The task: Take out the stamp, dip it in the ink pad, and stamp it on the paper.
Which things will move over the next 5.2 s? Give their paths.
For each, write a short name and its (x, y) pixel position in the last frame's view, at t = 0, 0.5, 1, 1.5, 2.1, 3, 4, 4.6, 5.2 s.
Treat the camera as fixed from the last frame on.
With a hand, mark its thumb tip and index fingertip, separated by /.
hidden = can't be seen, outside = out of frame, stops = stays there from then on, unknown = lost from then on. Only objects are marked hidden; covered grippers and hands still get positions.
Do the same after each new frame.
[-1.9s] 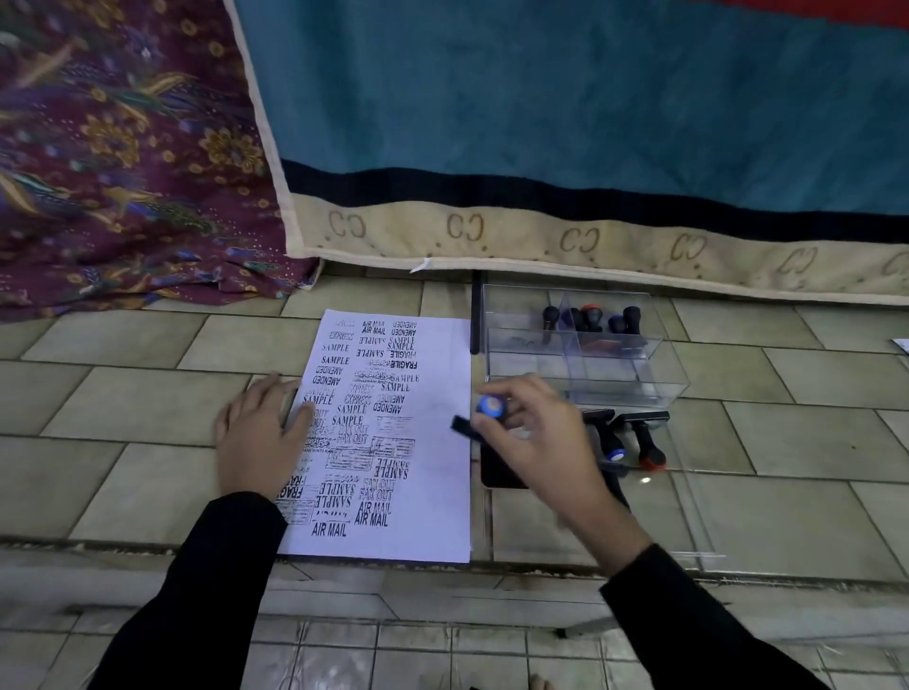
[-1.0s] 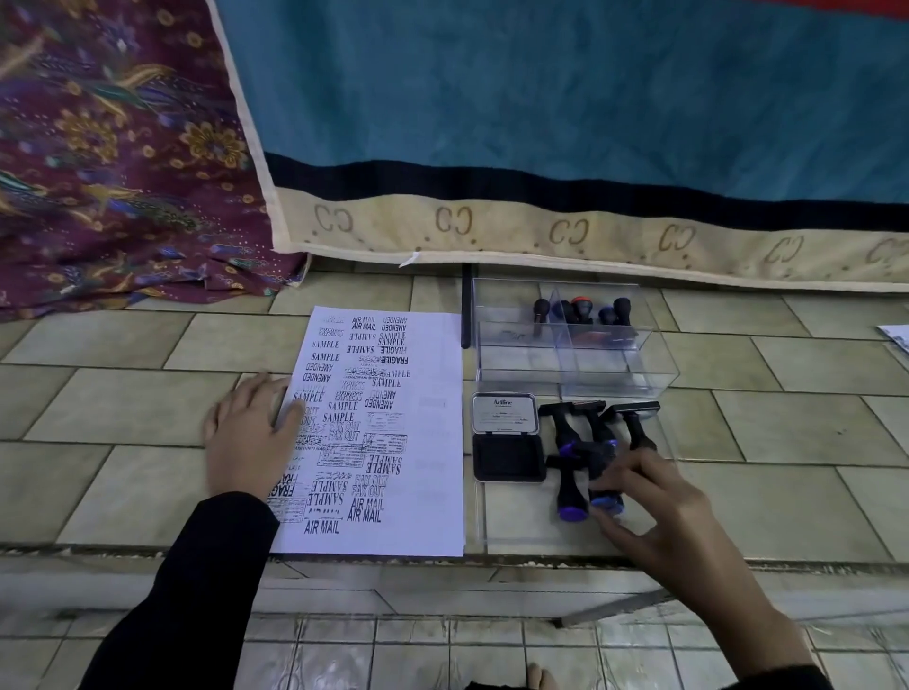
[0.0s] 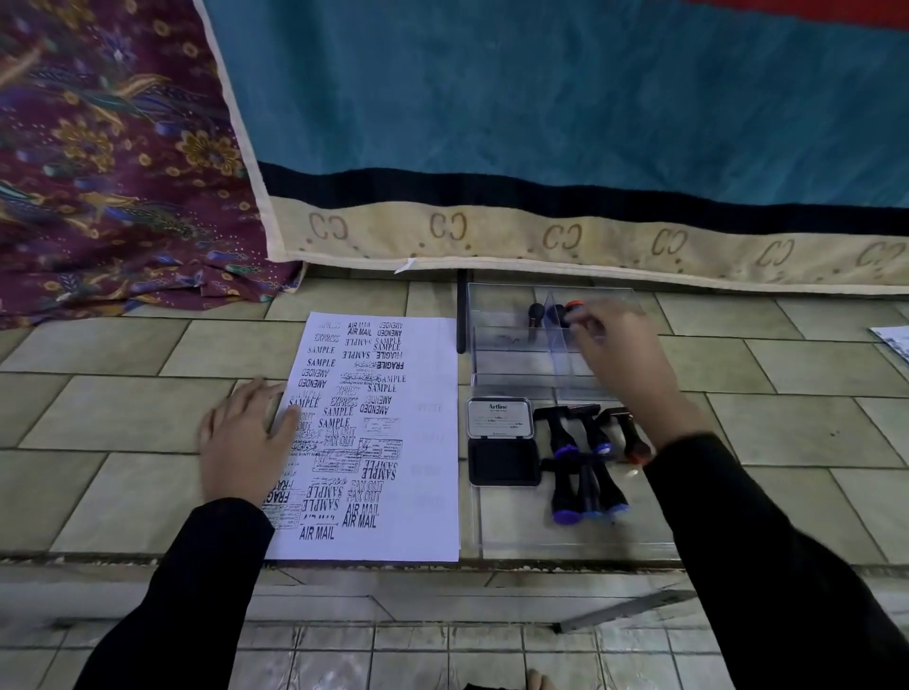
black stamp with small purple cap: (535, 319) (518, 327) (505, 333) (506, 328) (500, 304) (512, 430) (357, 516) (359, 515) (518, 438)
right hand: (578, 328)/(566, 324) (534, 309)/(534, 313) (524, 309)/(521, 304) (512, 317)/(495, 324) (507, 300)/(494, 294) (504, 436)/(497, 415) (346, 518)/(343, 492) (353, 512)/(350, 488) (509, 443)/(506, 421)

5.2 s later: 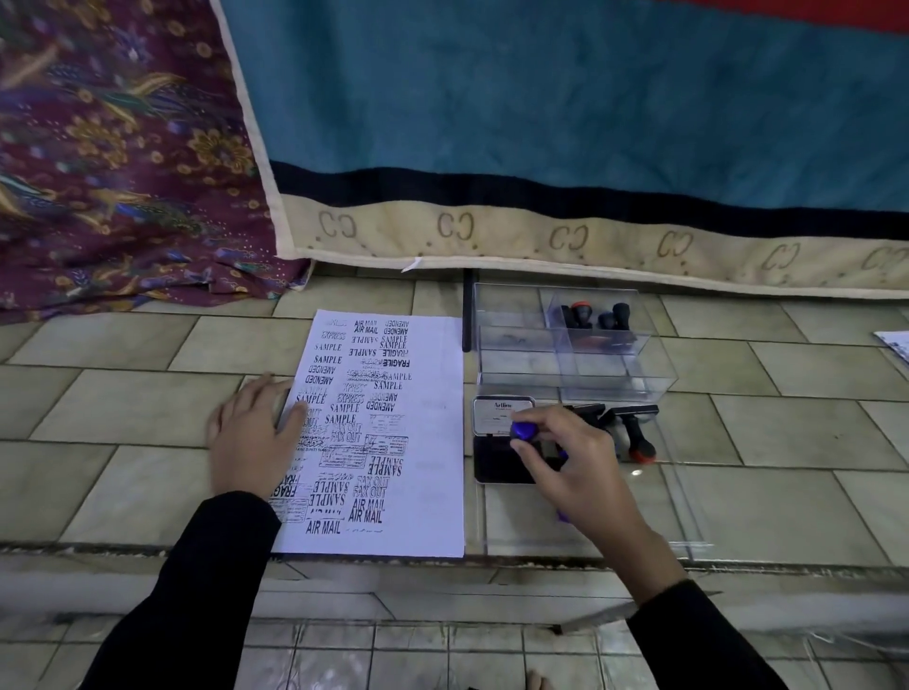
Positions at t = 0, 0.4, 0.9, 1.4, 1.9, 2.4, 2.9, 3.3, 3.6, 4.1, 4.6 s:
black stamp with small purple cap: (524, 435) (517, 441) (517, 436) (437, 467) (365, 522) (362, 535) (490, 423) (620, 424) (651, 465) (637, 488) (641, 491)
right hand: (515, 440)/(512, 419) (507, 445)/(506, 430) (506, 442)/(507, 428) (421, 472)/(427, 447) (354, 522)/(358, 499) (351, 530)/(353, 517) (487, 427)/(488, 390) (618, 435)/(615, 416) (645, 496)/(651, 480) (631, 523)/(638, 505) (635, 445)/(640, 436)

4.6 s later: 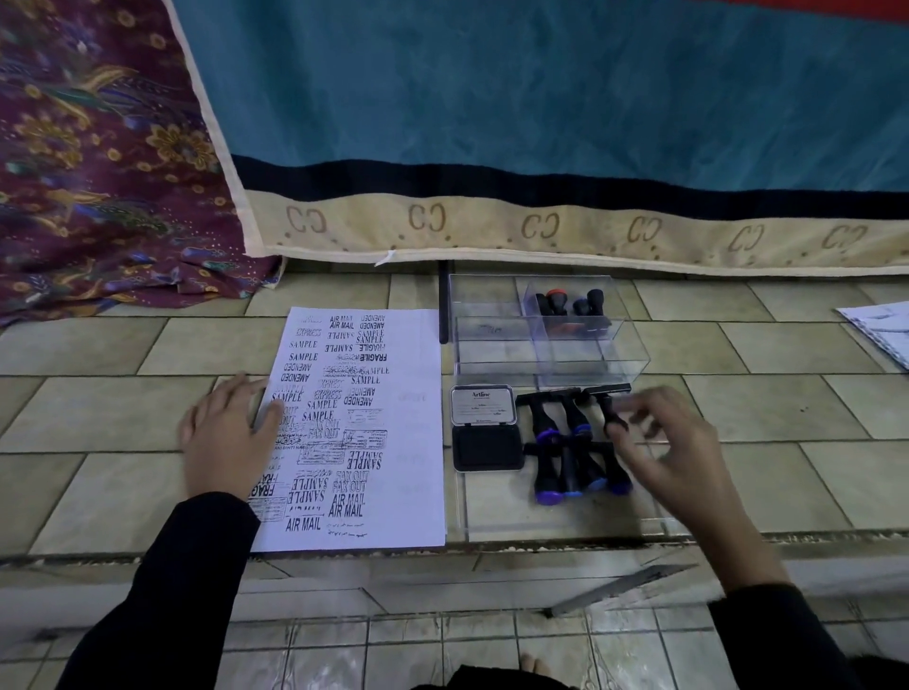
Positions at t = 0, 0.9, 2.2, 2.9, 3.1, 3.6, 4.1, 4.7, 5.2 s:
black stamp with large purple cap: (544, 304) (544, 302) (494, 412) (489, 431) (488, 434) (458, 450) (386, 521) (382, 528) (459, 431)
right hand: (608, 427)/(613, 417) (538, 300)/(543, 301) (486, 418)/(479, 393) (480, 435)/(476, 409) (478, 438)/(476, 412) (444, 452)/(450, 424) (372, 524)/(373, 490) (368, 530)/(368, 504) (451, 428)/(453, 400)

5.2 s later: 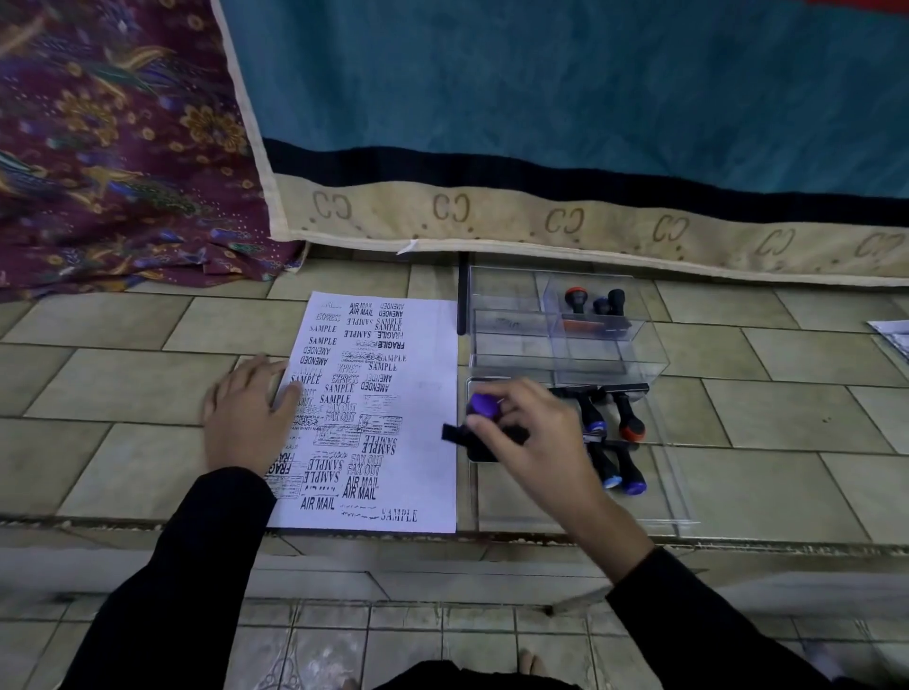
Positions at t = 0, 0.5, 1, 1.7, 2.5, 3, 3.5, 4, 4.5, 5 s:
black stamp with large purple cap: (477, 420) (512, 413) (507, 421) (423, 462) (391, 497) (398, 479) (578, 400) (589, 442) (604, 442) (603, 430)
right hand: (468, 416)/(471, 390) (500, 418)/(499, 395) (489, 426)/(493, 403) (406, 465)/(416, 434) (379, 500)/(379, 477) (381, 484)/(386, 458) (571, 420)/(579, 401) (585, 470)/(585, 454) (610, 469)/(597, 443) (596, 410)/(600, 382)

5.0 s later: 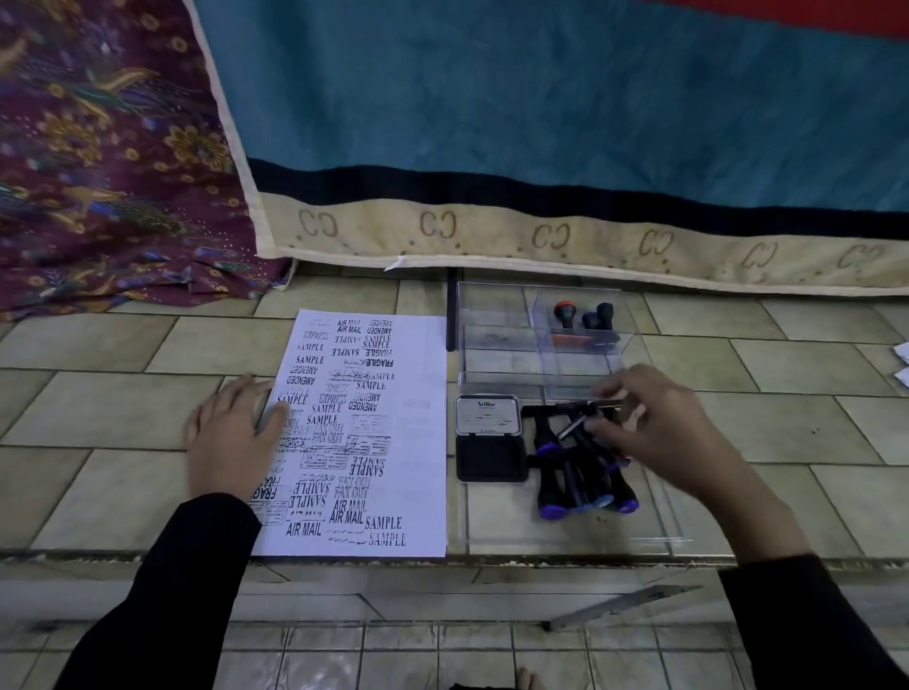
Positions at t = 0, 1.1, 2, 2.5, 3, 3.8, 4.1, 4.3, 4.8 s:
black stamp with large orange-red cap: (565, 316) (556, 311) (564, 291) (502, 427) (498, 440) (498, 428) (409, 464) (393, 487) (396, 491)
right hand: (585, 428)/(588, 399) (569, 310)/(567, 305) (559, 284)/(567, 265) (493, 432)/(493, 408) (487, 444)/(492, 420) (483, 436)/(486, 403) (393, 475)/(397, 433) (378, 495)/(378, 454) (377, 502)/(382, 467)

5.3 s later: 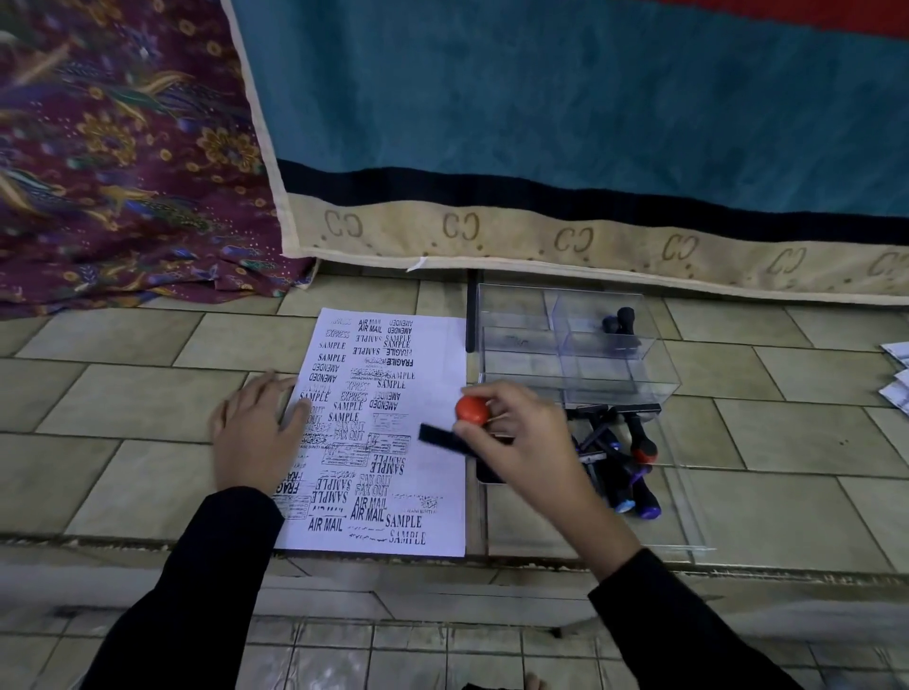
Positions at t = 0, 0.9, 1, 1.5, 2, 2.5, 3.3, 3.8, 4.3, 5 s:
black stamp with large orange-red cap: (463, 424) (520, 441) (521, 440) (521, 439) (422, 454) (408, 466) (406, 461) (493, 398) (630, 458) (624, 457)
right hand: (457, 422)/(461, 392) (507, 448)/(508, 419) (506, 446)/(509, 420) (505, 449)/(510, 422) (404, 463)/(409, 427) (386, 473)/(392, 438) (388, 462)/(397, 439) (482, 405)/(488, 361) (624, 480)/(623, 455) (603, 471)/(608, 446)

